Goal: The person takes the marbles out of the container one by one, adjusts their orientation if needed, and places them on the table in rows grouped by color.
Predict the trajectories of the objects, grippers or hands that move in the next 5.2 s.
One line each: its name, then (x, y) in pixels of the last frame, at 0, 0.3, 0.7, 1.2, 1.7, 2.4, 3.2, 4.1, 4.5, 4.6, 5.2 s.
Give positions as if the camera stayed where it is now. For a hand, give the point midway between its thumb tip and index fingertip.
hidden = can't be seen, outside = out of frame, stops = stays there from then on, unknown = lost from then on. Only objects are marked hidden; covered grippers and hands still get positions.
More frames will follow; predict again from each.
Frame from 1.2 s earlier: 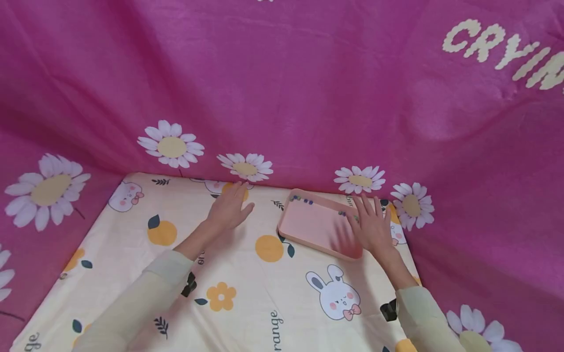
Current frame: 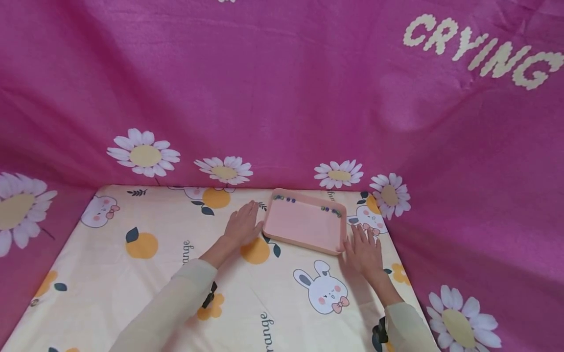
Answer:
pink rectangular tray: (305, 222) (305, 222) (305, 222) (305, 222) (305, 222) (300, 220) (294, 218) (276, 224) (269, 232) (267, 235) (261, 242)

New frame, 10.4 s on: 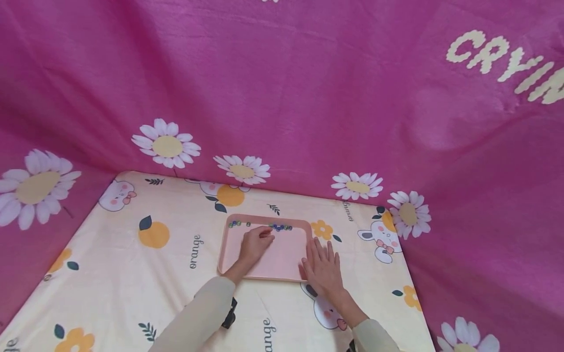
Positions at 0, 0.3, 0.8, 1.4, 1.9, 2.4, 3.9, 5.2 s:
blue glass marble: (278, 229) (278, 229) (278, 229) (278, 229) (278, 228) (277, 229) (297, 281) (291, 298)
left hand: (277, 230) (278, 228) (282, 228) (284, 226) (285, 227) (284, 228) (301, 278) (297, 294)

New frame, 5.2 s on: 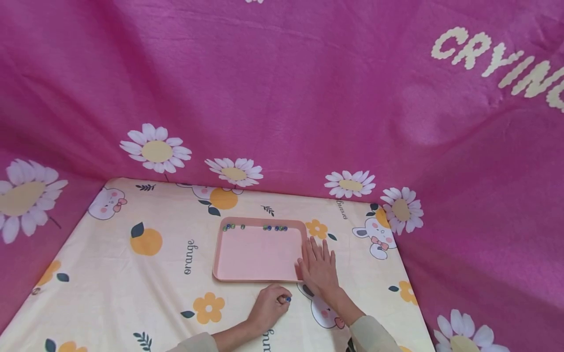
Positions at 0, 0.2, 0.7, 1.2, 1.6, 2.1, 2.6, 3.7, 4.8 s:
left hand: (294, 294) (293, 295) (293, 294) (293, 286) (288, 251) (278, 233) (276, 230) (276, 225) (284, 233)

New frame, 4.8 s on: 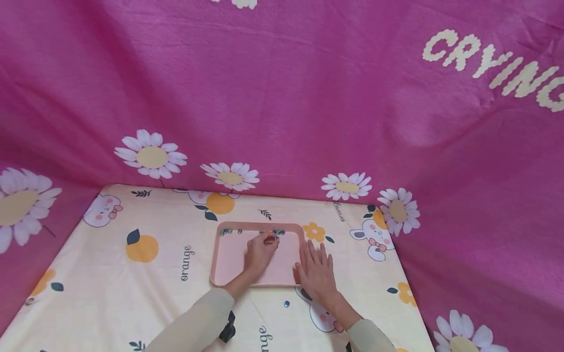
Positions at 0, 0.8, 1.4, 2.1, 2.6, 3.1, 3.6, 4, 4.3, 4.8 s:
blue glass marble: (276, 238) (282, 290) (277, 304) stops
left hand: (282, 236) (287, 286) (283, 300) (281, 301) (281, 302) (282, 301) (290, 290) (286, 252) (281, 238) (279, 236)

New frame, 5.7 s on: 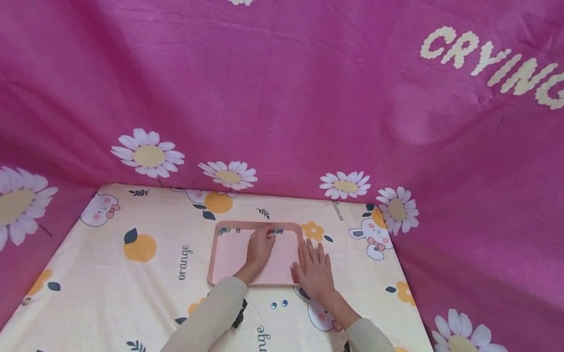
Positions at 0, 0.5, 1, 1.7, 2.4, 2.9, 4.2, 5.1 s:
blue glass marble: (272, 231) (272, 231) (272, 231) (272, 231) (276, 235) (277, 245) (268, 289) (259, 305)
left hand: (278, 230) (278, 229) (278, 228) (278, 229) (283, 230) (283, 240) (275, 285) (267, 300)

